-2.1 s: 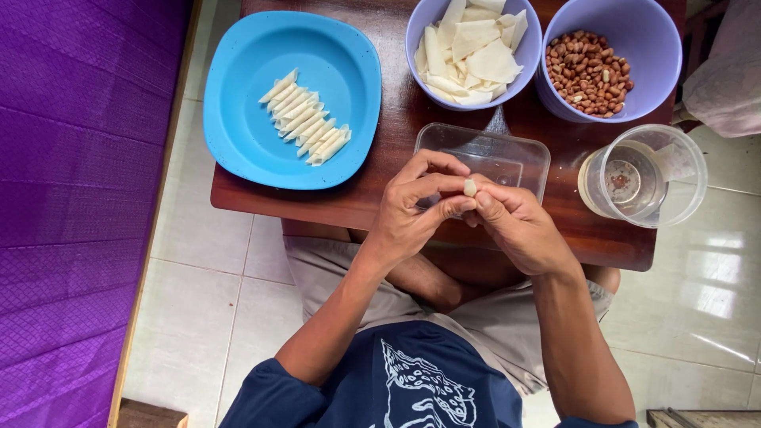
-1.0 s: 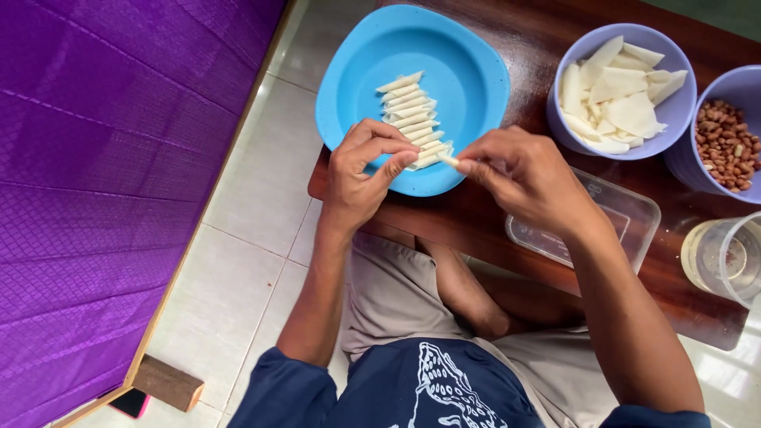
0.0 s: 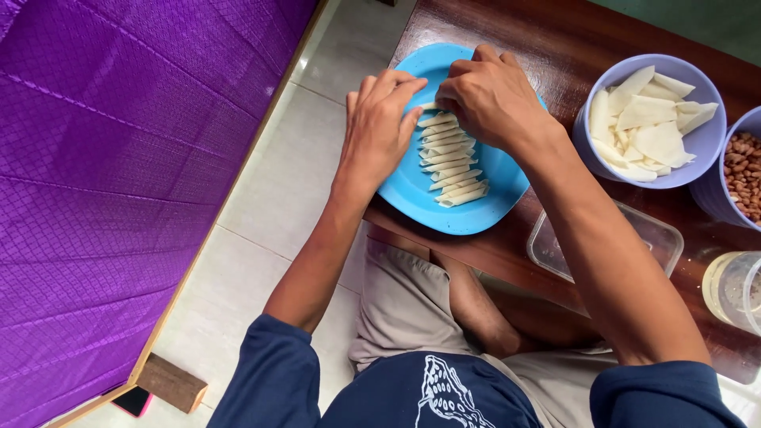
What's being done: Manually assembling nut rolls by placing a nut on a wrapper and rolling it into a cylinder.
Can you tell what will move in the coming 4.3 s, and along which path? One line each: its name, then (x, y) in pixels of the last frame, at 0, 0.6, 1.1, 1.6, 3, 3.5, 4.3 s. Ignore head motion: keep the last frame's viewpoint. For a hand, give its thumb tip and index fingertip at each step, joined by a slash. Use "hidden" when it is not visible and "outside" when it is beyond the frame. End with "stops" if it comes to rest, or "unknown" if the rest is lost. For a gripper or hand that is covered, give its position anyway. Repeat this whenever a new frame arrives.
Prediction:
white pastry wrapper: hidden hidden hidden hidden (696, 176) (687, 221) (654, 256)
left hand: (417, 112)/(424, 81) (427, 114)/(435, 79) (425, 114)/(437, 82) (551, 136)/(580, 106) (710, 159)/(694, 164) (736, 230)/(719, 198) (645, 241)/(670, 218)
right hand: (452, 102)/(448, 99) (460, 107)/(450, 103) (470, 112)/(456, 98) (637, 149)/(656, 126) (667, 207)/(717, 158) (702, 233)/(732, 214) (692, 255)/(712, 243)

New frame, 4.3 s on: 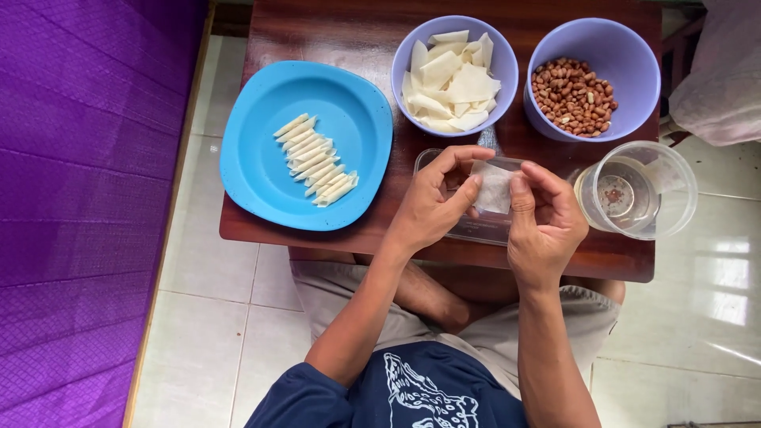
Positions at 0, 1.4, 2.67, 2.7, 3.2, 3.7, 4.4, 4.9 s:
white pastry wrapper: (492, 188) (473, 200) (476, 206) (478, 206) (494, 205) (487, 208) (480, 192) (476, 191)
left hand: (480, 177)/(492, 151) (459, 199)/(481, 173) (480, 203)/(480, 168) (478, 200)/(480, 168) (479, 195)/(491, 168) (487, 206)/(481, 160) (454, 184)/(461, 164) (469, 194)/(467, 176)
right hand: (517, 177)/(529, 161) (489, 206)/(488, 183) (497, 207)/(501, 183) (497, 207)/(502, 184) (517, 196)/(523, 172) (508, 200)/(514, 183) (508, 189)/(506, 180) (480, 198)/(481, 194)

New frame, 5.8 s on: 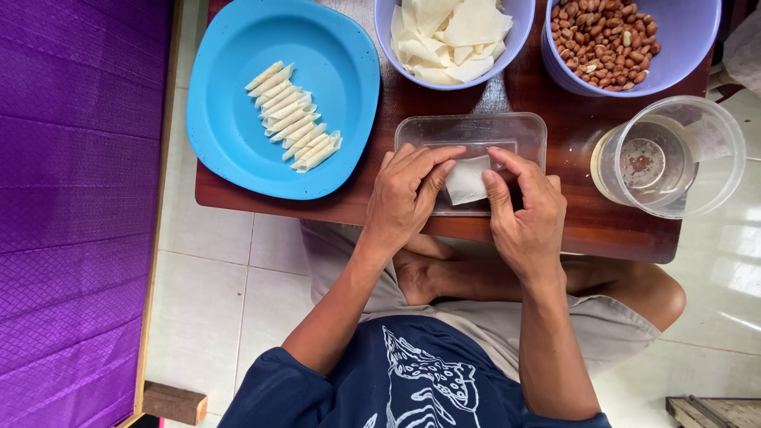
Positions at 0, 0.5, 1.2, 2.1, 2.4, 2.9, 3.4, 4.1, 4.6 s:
white pastry wrapper: (468, 180) (472, 174) (477, 166) (502, 156) (502, 156) (502, 156) (502, 156) (490, 165) (487, 166)
left hand: (456, 166)/(467, 150) (454, 162)/(461, 148) (462, 174)/(461, 154) (472, 72)/(458, 59) (479, 74)/(465, 67) outside outside (469, 182)/(474, 175) (469, 190)/(469, 186)
right hand: (485, 174)/(487, 150) (479, 181)/(480, 171) (492, 167)/(486, 159) (577, 78)/(579, 55) (584, 83)/(578, 64) (566, 41)/(567, 27) (594, 40)/(589, 49) (492, 186)/(489, 182) (482, 195)/(478, 184)

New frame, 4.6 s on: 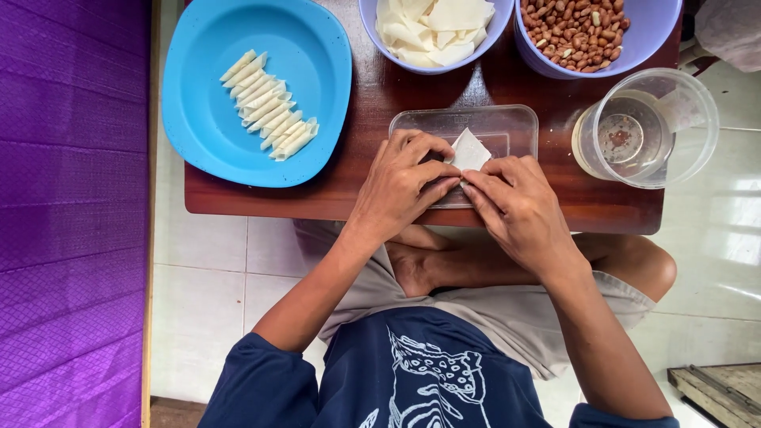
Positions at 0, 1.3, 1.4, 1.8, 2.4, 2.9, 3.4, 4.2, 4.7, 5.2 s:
white pastry wrapper: (468, 155) (464, 149) (463, 149) (457, 146) (454, 145) (453, 145) (451, 147) (447, 150) (444, 151) (442, 156)
left hand: (455, 181)/(455, 177) (454, 177)/(458, 174) (454, 176)/(458, 169) (450, 173)/(454, 162) (450, 170)/(451, 169) (449, 173)/(447, 163) (448, 171)/(446, 167) (447, 169)/(441, 163) stops
right hand: (468, 184)/(463, 174) (464, 177)/(463, 173) (463, 176)/(463, 173) (463, 170)/(465, 167) (460, 171)/(460, 169) (462, 168)/(460, 165) (460, 164)/(460, 163) (461, 165)/(457, 163) (467, 165)/(457, 159) (468, 167)/(460, 161)

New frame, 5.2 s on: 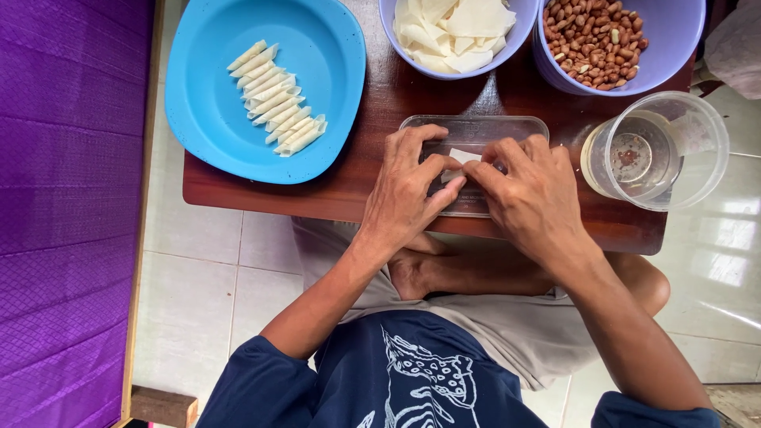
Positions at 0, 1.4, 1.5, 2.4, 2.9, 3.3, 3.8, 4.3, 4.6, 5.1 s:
white pastry wrapper: (461, 162) (455, 163) (455, 165) (446, 159) (477, 150) (488, 163) (484, 156) (488, 152) (497, 148) (495, 157)
left hand: (460, 179)/(455, 168) (454, 174)/(449, 160) (453, 173)/(448, 159) (446, 169)/(441, 158) (439, 167)/(444, 149) (483, 176)/(487, 153) (484, 171)/(488, 161) (488, 167)/(492, 159) (498, 163)/(498, 158) (506, 171)/(496, 151)
right hand: (481, 174)/(474, 167) (475, 172)/(461, 164) (474, 169)/(458, 162) (466, 165)/(451, 155) (481, 155)/(465, 159) (486, 168)/(466, 181) (490, 168)/(492, 157) (493, 162)/(494, 156) (504, 166)/(506, 152) (500, 178)/(494, 164)

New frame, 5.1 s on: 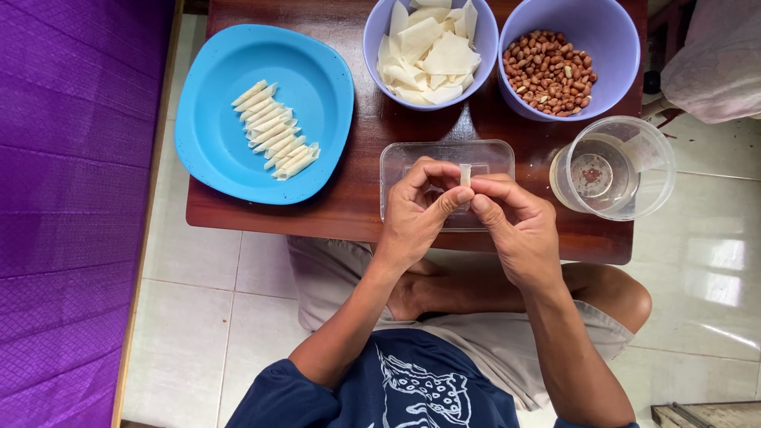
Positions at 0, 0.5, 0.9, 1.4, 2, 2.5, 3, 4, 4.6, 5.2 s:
white pastry wrapper: (465, 178) (457, 193) (460, 192) (457, 194) (474, 177) (436, 166) (417, 183) (444, 190) (429, 202) (363, 204)
left hand: (475, 189)/(466, 173) (462, 178)/(467, 169) (460, 188)/(460, 178) (449, 187)/(453, 178) (461, 200)/(464, 193) (411, 191)/(413, 179) (398, 172)/(400, 163) (450, 202)/(448, 189) (446, 220)/(433, 193) (366, 210)/(363, 200)
right hand: (470, 196)/(465, 184) (461, 202)/(461, 198) (457, 200)/(463, 198) (461, 202)/(466, 199) (473, 186)/(483, 157) (443, 174)/(449, 156) (426, 195)/(440, 168) (456, 198)/(463, 193) (447, 217)/(434, 205) (380, 208)/(374, 205)

